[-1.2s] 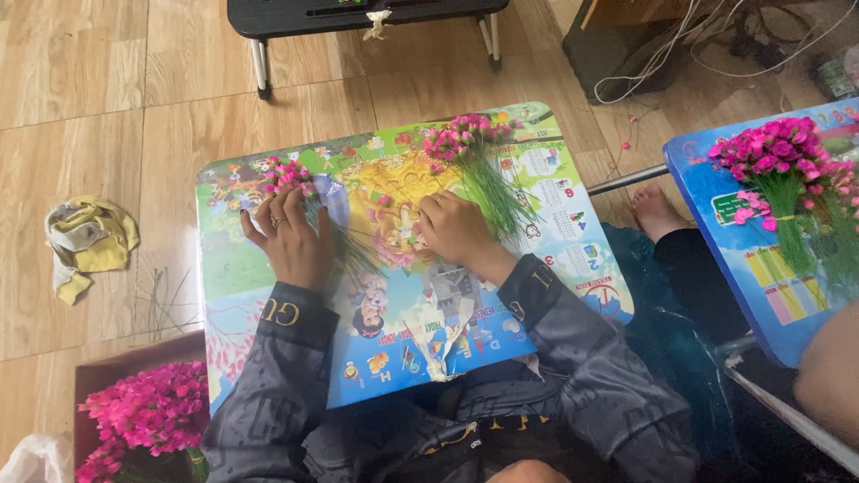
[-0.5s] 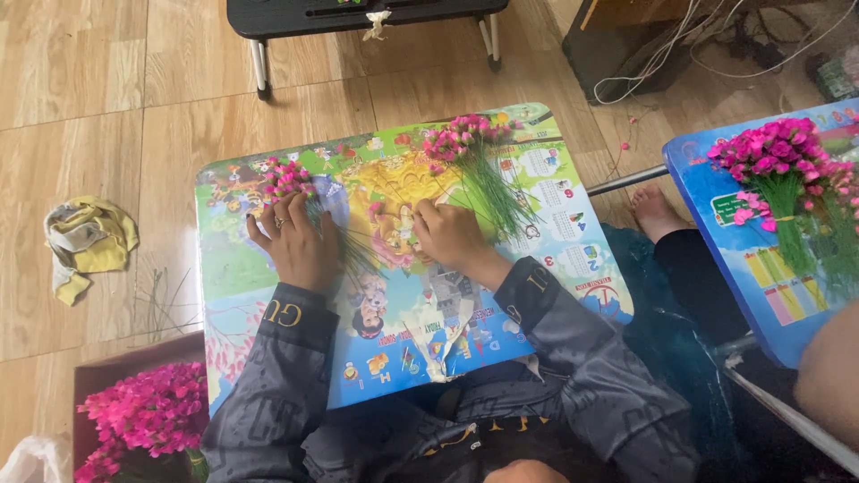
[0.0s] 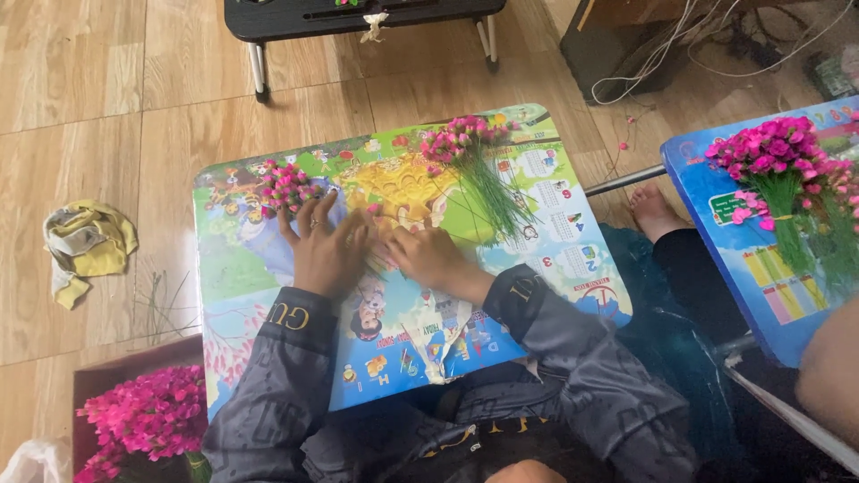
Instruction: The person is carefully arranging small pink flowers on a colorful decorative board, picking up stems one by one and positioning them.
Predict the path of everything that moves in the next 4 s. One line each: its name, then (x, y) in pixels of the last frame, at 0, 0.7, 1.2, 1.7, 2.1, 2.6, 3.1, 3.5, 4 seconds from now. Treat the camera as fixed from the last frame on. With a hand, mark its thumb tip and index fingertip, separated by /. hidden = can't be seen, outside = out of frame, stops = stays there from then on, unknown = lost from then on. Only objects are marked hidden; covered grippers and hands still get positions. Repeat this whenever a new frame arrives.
small pink flower with green stem: (374, 211) (374, 212) (373, 214) (372, 217) (363, 213) (351, 208) (356, 199) (352, 200) (333, 198)
left hand: (365, 227)/(358, 215) (346, 226)/(345, 219) (378, 240)/(380, 221) (367, 236)/(362, 230) (357, 227)/(354, 224) (347, 223)/(332, 206) (361, 229)/(353, 219) (375, 243)/(376, 227) (361, 230)/(353, 231)
right hand: (389, 244)/(392, 245) (417, 229)/(425, 223) (405, 231)/(412, 230) (407, 233)/(407, 227) (406, 234)/(407, 228) (404, 230)/(414, 235) (396, 249)/(407, 241) (386, 255)/(388, 240) (444, 203)/(450, 202)

